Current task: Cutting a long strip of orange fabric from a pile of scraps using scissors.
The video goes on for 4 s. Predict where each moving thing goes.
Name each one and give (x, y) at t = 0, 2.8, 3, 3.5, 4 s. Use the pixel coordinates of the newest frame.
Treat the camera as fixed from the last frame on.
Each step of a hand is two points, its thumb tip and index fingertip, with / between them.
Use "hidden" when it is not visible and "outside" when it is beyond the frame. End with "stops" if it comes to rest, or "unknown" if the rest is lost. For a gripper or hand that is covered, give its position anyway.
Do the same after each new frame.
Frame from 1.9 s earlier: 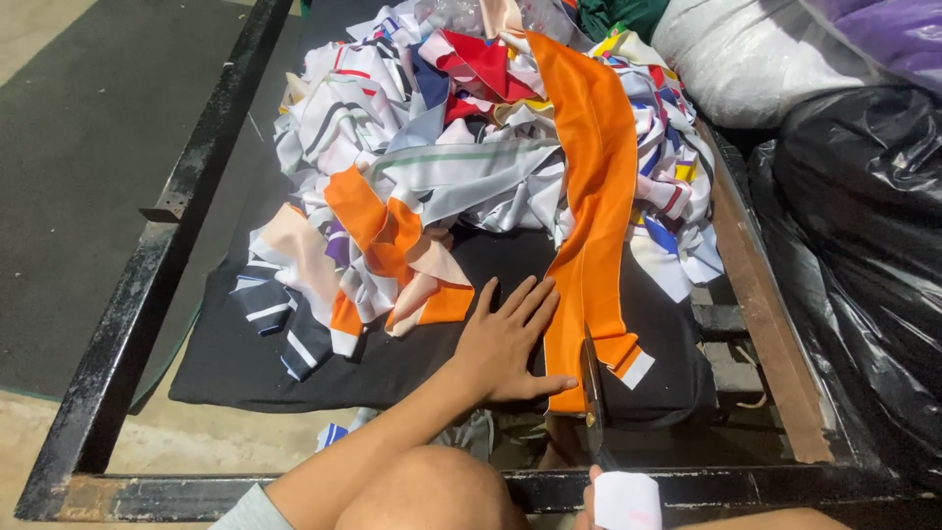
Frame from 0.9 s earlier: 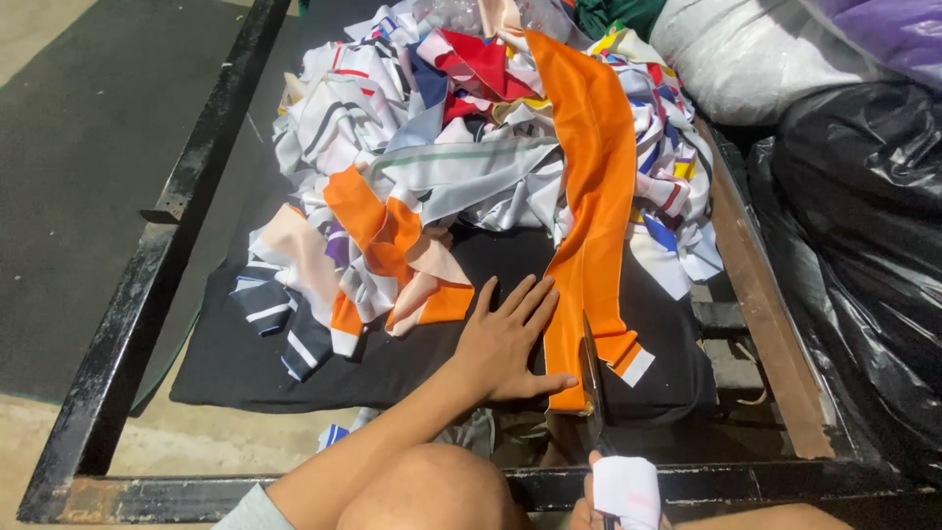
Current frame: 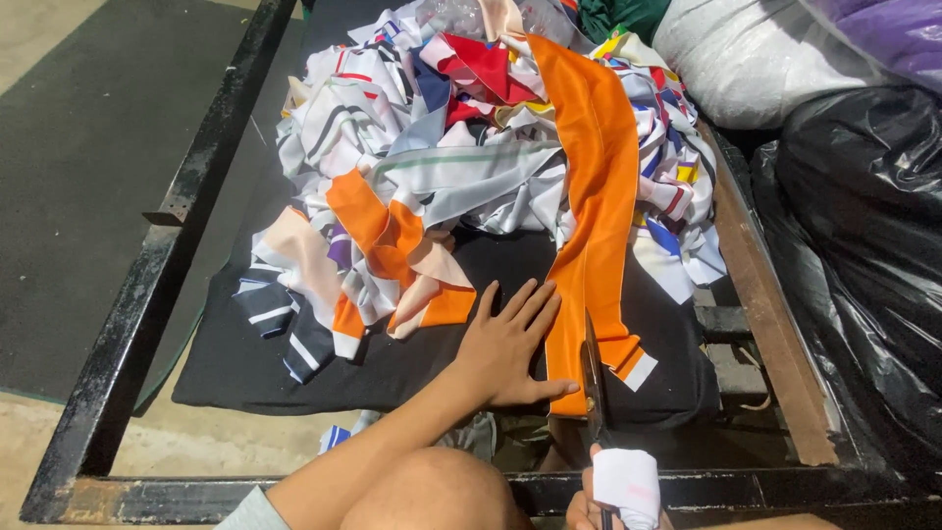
right hand: (632, 476)/(592, 453) (610, 471)/(622, 507) (617, 474)/(626, 506) (595, 457)/(618, 500) (606, 454)/(588, 498)

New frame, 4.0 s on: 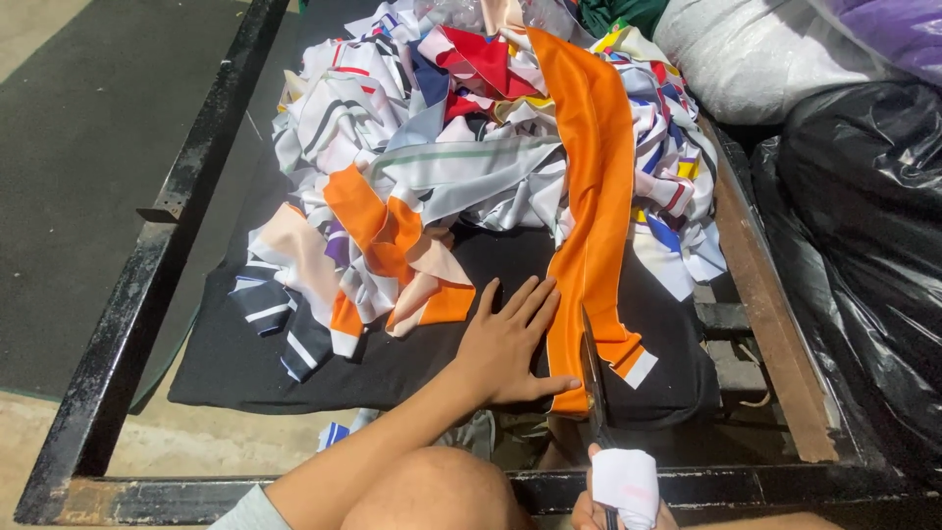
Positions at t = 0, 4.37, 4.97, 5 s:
black scissors with white-wrapped handle: (596, 408) (681, 327) (726, 316) (730, 319)
left hand: (580, 382)/(559, 289) (530, 302)/(547, 285) (540, 331)/(545, 287) (541, 333)/(545, 287)
right hand: (604, 451)/(587, 496) (658, 384)/(632, 392) (668, 359)/(656, 330) (672, 364)/(658, 333)

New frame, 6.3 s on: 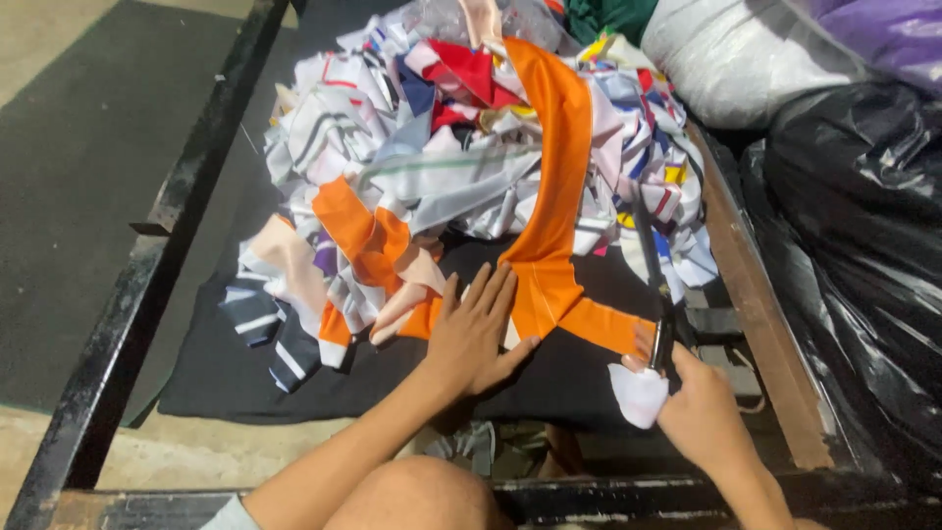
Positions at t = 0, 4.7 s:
left hand: (539, 336)/(514, 271) (548, 344)/(527, 285)

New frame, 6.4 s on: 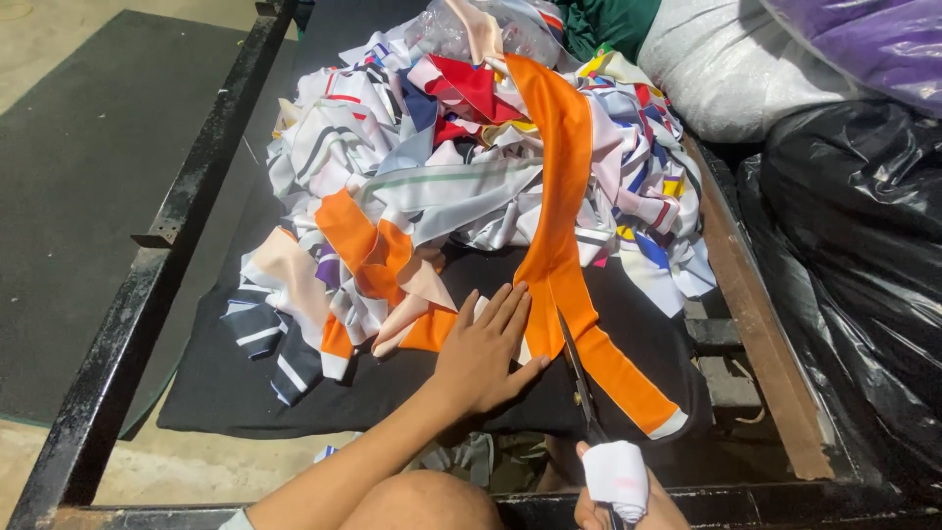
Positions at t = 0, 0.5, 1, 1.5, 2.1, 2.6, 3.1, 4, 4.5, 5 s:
long orange fabric strip: (556, 228) (556, 227) (557, 230) (556, 230) (555, 230) (555, 231) (536, 231) stops
black scissors with white-wrapped handle: (586, 400) (584, 396) (581, 388) (577, 381) (575, 375) (590, 420) (631, 314) hidden hidden hidden
left hand: (549, 357)/(528, 293) (549, 357)/(528, 294) (551, 360)/(530, 295) (550, 357)/(529, 295) (550, 359)/(529, 295) (546, 358)/(543, 308) (543, 351)/(535, 342) (549, 364)/(528, 291) (551, 381)/(533, 300) (550, 380)/(531, 300)
right hand: (594, 441)/(595, 517) (609, 438)/(564, 468) (578, 431)/(588, 506) (584, 419)/(565, 476) (580, 429)/(558, 404) (582, 480)/(563, 477) (597, 380)/(588, 351) unknown

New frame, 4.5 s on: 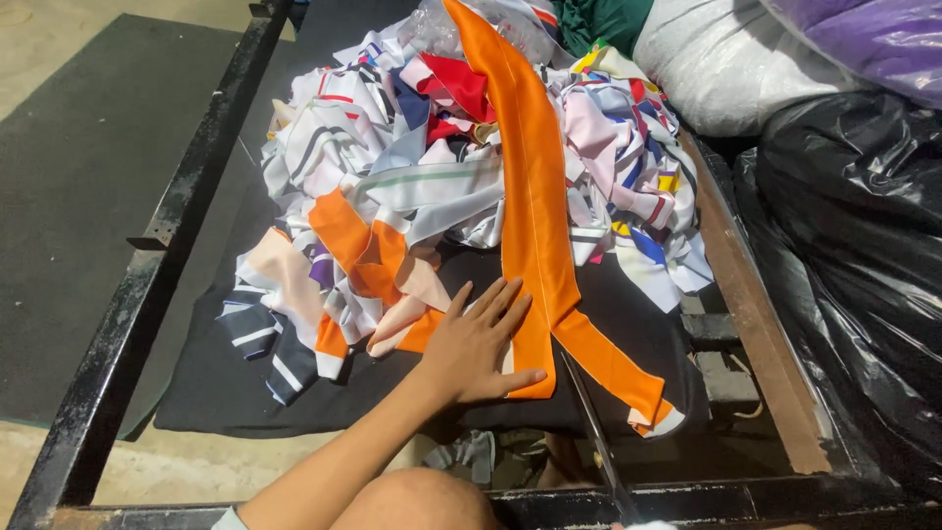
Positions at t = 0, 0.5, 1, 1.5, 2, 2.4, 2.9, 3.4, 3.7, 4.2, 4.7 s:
black scissors with white-wrapped handle: hidden hidden (589, 418) (585, 413) (582, 405) (577, 399) (574, 392) (573, 387) (606, 418) (645, 323) (712, 321)
left hand: (548, 377)/(530, 297) (547, 376)/(528, 297) (548, 378)/(529, 294) (550, 378)/(529, 296) (551, 379)/(529, 296) (550, 380)/(529, 296) (551, 380)/(529, 297) (547, 374)/(528, 296) (511, 327)/(519, 306) (467, 299)/(479, 286) (515, 328)/(512, 324)

